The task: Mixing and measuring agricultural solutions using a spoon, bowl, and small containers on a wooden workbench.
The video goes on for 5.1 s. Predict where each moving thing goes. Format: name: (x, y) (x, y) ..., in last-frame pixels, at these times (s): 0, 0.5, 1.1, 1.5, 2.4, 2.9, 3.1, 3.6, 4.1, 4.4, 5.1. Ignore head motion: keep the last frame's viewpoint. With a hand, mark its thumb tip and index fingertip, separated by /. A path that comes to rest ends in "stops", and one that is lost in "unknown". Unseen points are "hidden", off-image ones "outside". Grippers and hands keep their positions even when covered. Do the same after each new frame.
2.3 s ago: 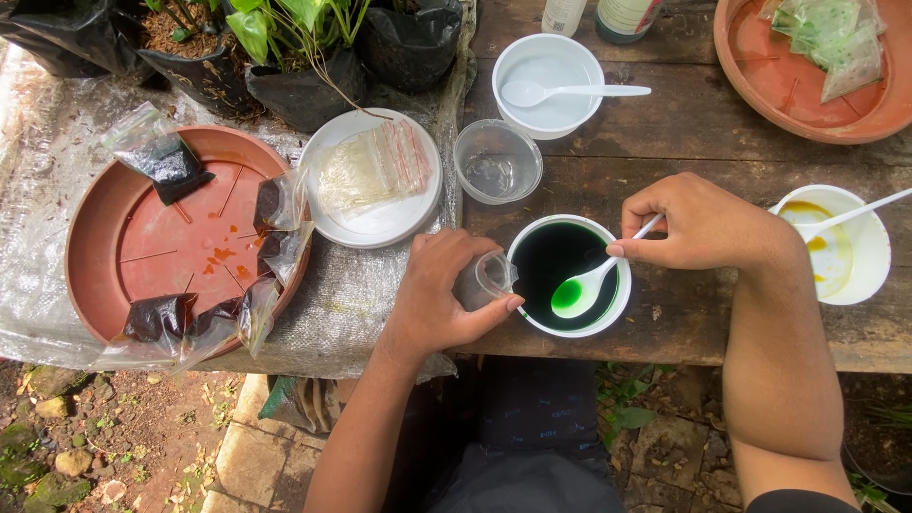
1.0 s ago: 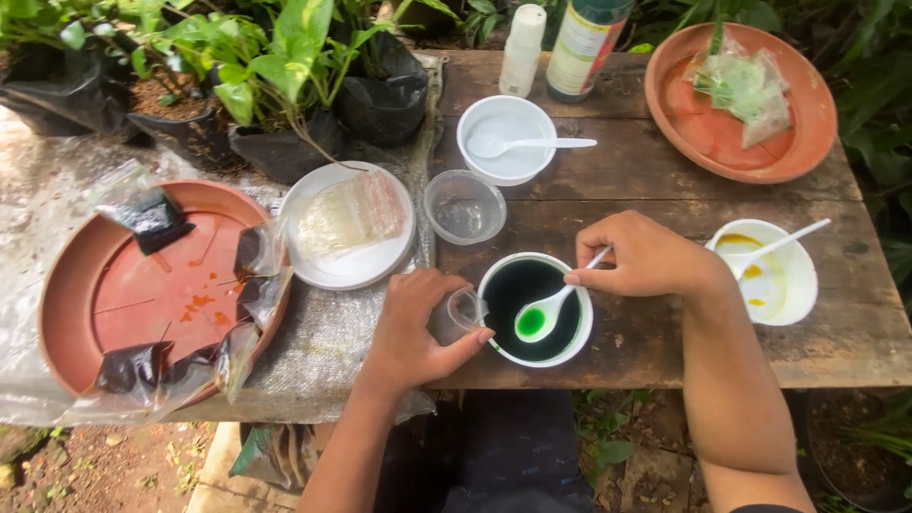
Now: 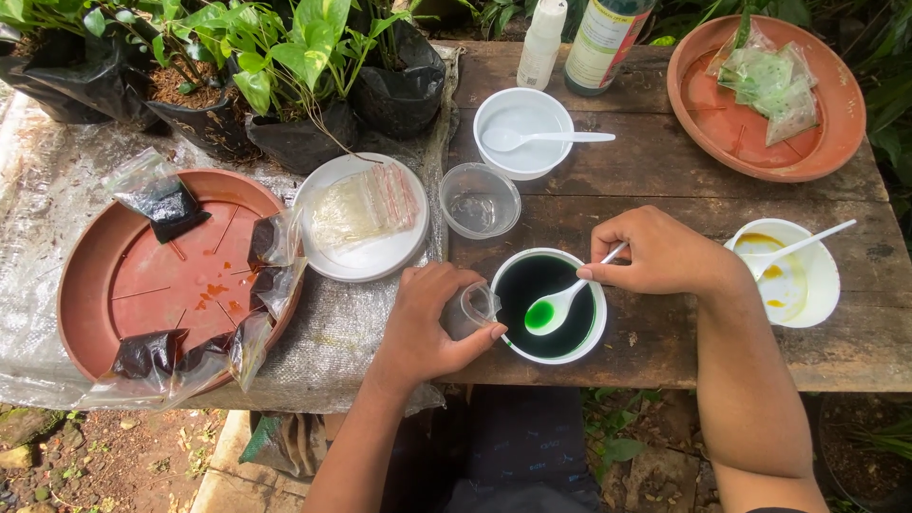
white plastic spoon with green stain: (573, 291) (573, 290) (574, 290) (570, 288) (517, 287) (493, 296) (500, 292) (559, 282) (568, 292) stops
right hand: (582, 275)/(600, 279) (582, 275)/(600, 280) (582, 275)/(601, 280) (583, 272)/(597, 276) (534, 275)/(554, 277) (515, 291)/(536, 279) (530, 282)/(545, 273) (568, 252)/(588, 257) (573, 266)/(598, 270) (570, 271)/(596, 273) (567, 274)/(595, 273)

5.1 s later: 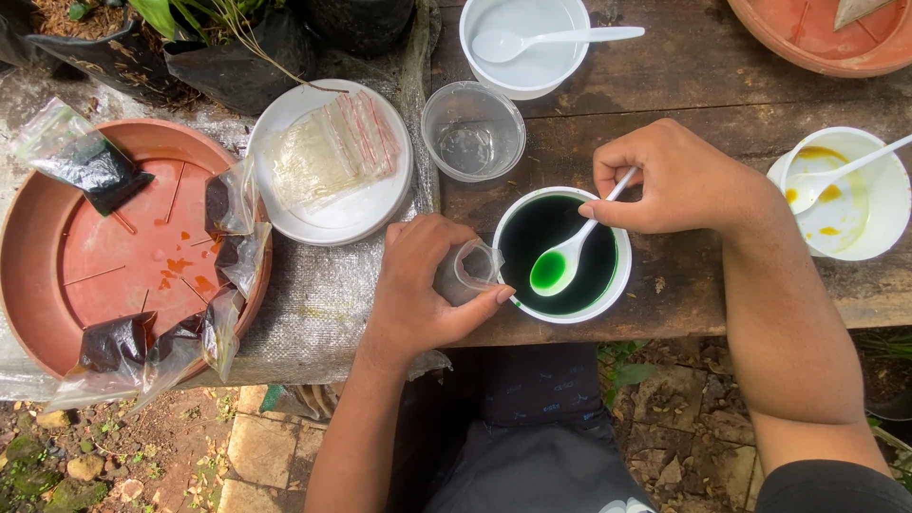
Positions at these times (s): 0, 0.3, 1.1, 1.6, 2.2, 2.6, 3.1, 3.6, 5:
white plastic spoon with green stain: (581, 235) (581, 236) (582, 234) (576, 221) (527, 239) (510, 250) (524, 237) (577, 217) (593, 245)
right hand: (583, 213)/(617, 210) (583, 213)/(619, 212) (586, 209)/(619, 207) (588, 193)/(612, 194) (538, 220)/(583, 216) (521, 247)/(559, 224) (539, 236)/(571, 210) (592, 185)/(618, 194) (598, 218)/(638, 222)

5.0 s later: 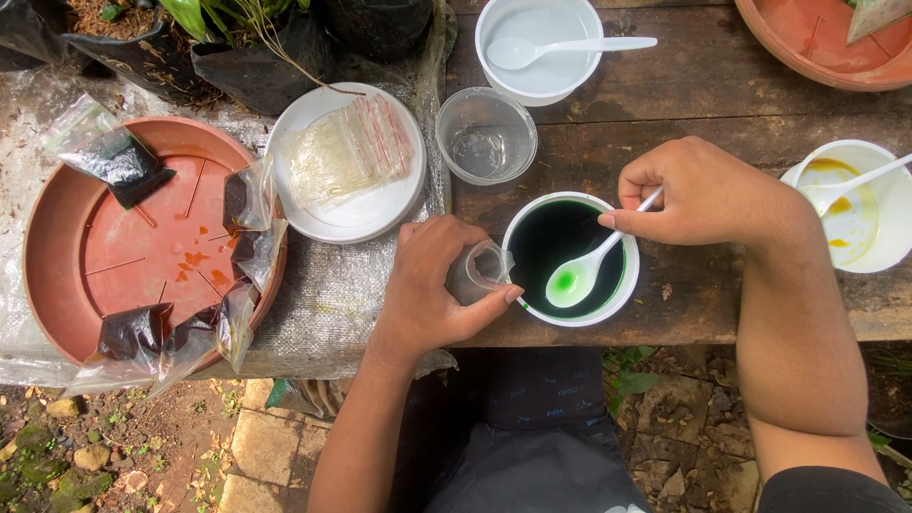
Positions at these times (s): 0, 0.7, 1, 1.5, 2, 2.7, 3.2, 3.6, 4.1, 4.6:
white plastic spoon with green stain: (601, 251) (600, 251) (601, 251) (601, 251) (600, 252) (602, 252) (601, 249) (599, 239) (587, 218) (558, 230)
right hand: (607, 224)/(646, 229) (607, 224)/(646, 229) (606, 225)/(645, 230) (606, 225)/(643, 229) (607, 225)/(644, 228) (608, 225)/(645, 230) (606, 222)/(648, 224) (607, 212)/(643, 218) (606, 186)/(636, 192) (578, 200)/(613, 210)

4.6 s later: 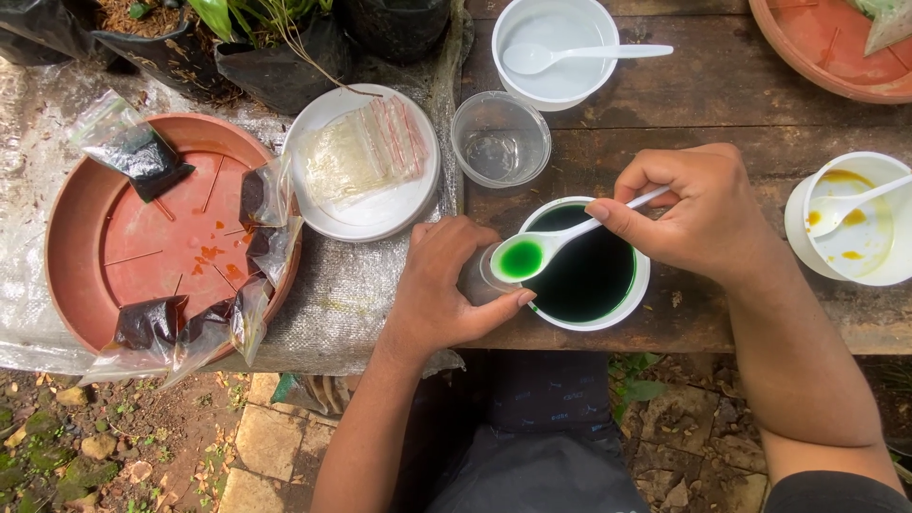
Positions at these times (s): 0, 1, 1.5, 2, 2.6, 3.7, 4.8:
white plastic spoon with green stain: (569, 234) (546, 228) (582, 206) (583, 211) (587, 220) (587, 229) (584, 189)
right hand: (590, 204)/(625, 214) (579, 208)/(591, 199) (591, 175)/(609, 174) (593, 179)/(613, 181) (592, 182)/(610, 190) (592, 195)/(617, 199) (599, 155)/(633, 158)

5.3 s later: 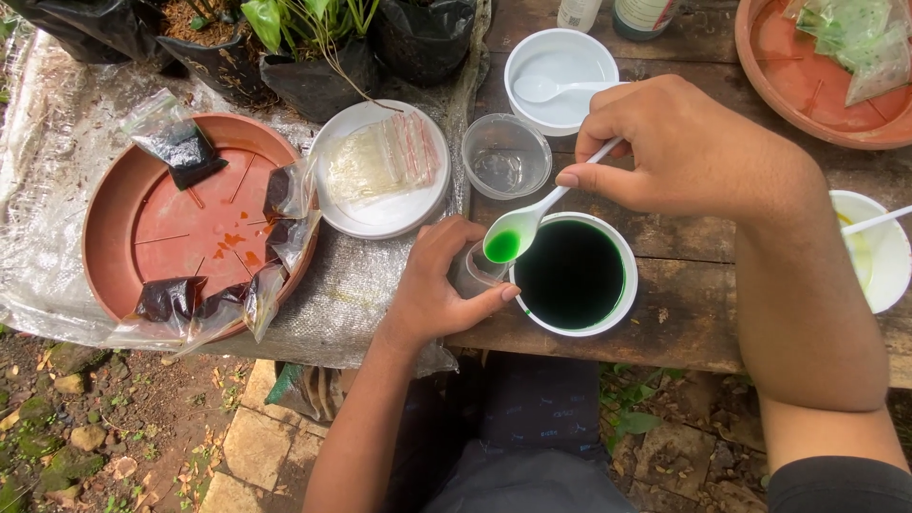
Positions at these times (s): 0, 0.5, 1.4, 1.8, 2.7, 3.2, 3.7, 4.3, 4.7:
white plastic spoon with green stain: (546, 204) (526, 219) (547, 220) (592, 210) (594, 225) (588, 233) (590, 234) (591, 235) (595, 222)
right hand: (564, 182)/(589, 177) (547, 207)/(560, 205) (574, 203)/(593, 205) (608, 180)/(634, 182) (599, 200)/(634, 205) (590, 200)/(624, 210) (594, 200)/(621, 211) (595, 200)/(626, 211) (600, 191)/(639, 200)

